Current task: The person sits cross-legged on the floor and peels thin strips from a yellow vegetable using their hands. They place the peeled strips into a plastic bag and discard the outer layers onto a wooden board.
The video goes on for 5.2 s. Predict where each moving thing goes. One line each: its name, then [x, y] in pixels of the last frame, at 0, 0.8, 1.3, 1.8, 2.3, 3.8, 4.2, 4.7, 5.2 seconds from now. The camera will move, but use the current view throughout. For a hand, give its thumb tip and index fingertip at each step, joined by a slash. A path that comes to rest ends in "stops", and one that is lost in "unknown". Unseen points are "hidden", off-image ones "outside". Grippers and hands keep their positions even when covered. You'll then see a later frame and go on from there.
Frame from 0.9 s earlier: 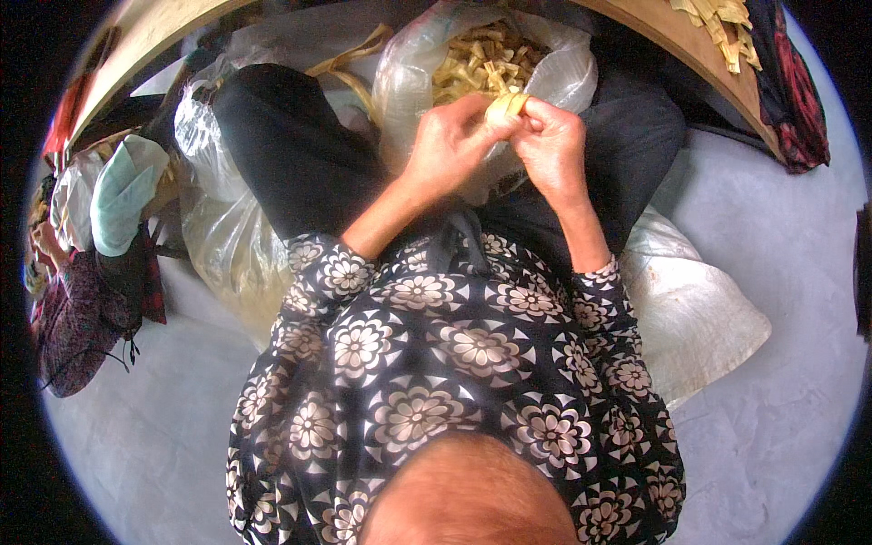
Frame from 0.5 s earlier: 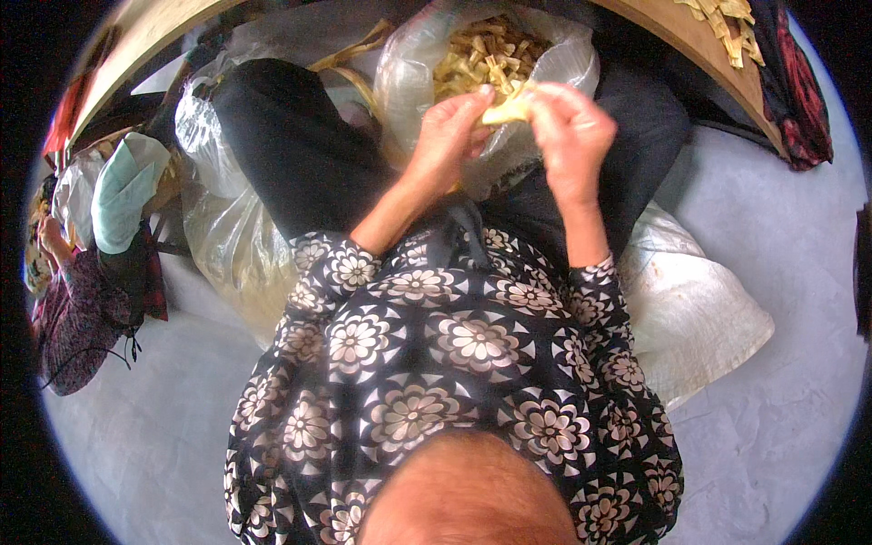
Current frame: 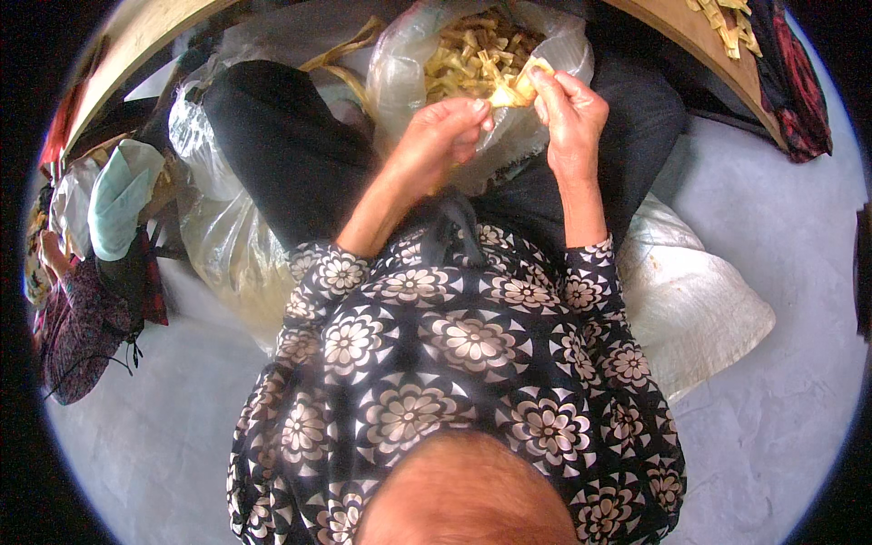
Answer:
pale yellow flexible strip: [512, 93] [512, 111] [515, 111] outside [514, 11] [532, 101] [488, 110] [494, 75] [490, 80]
left hand: [484, 103]/[488, 128] [473, 115]/[472, 139] [466, 114]/[469, 131] outside [483, 24]/[487, 24] [489, 78]/[497, 89] [487, 110]/[514, 123] [469, 69]/[481, 70] [477, 78]/[476, 77]
right hand: [533, 75]/[528, 89] [534, 94]/[524, 98] [529, 96]/[536, 100] outside [534, 34]/[555, 3] [515, 124]/[477, 122] [480, 120]/[479, 104] [490, 79]/[499, 60] [479, 86]/[481, 83]

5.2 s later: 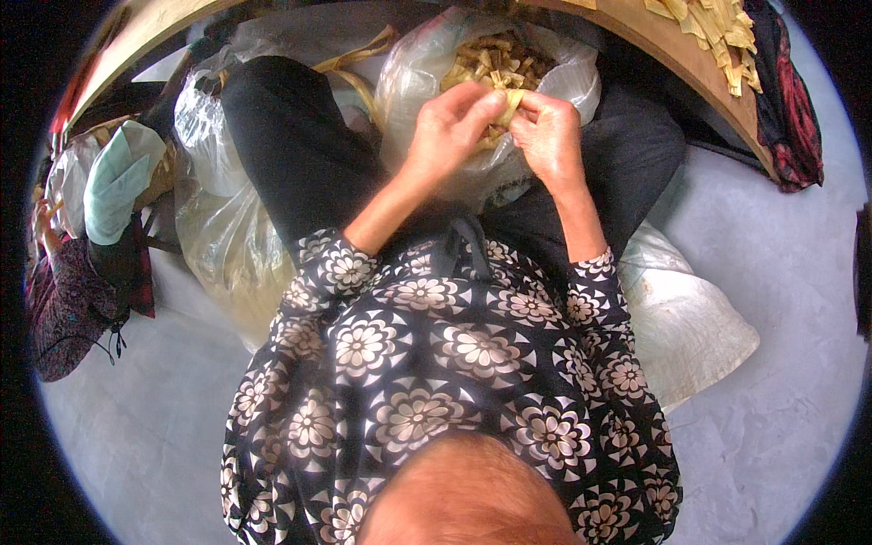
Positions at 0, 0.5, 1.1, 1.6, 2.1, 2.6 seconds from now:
pale yellow flexible strip: [508, 106] [504, 120] [528, 120] [531, 139] [539, 62] outside
left hand: [498, 104]/[495, 102] [490, 109]/[496, 107] [498, 130]/[501, 147] [501, 138]/[499, 156] [496, 71]/[495, 78] outside
right hand: [497, 111]/[498, 108] [510, 120]/[508, 119] [508, 130]/[496, 122] [552, 125]/[550, 133] [582, 51]/[567, 53] outside

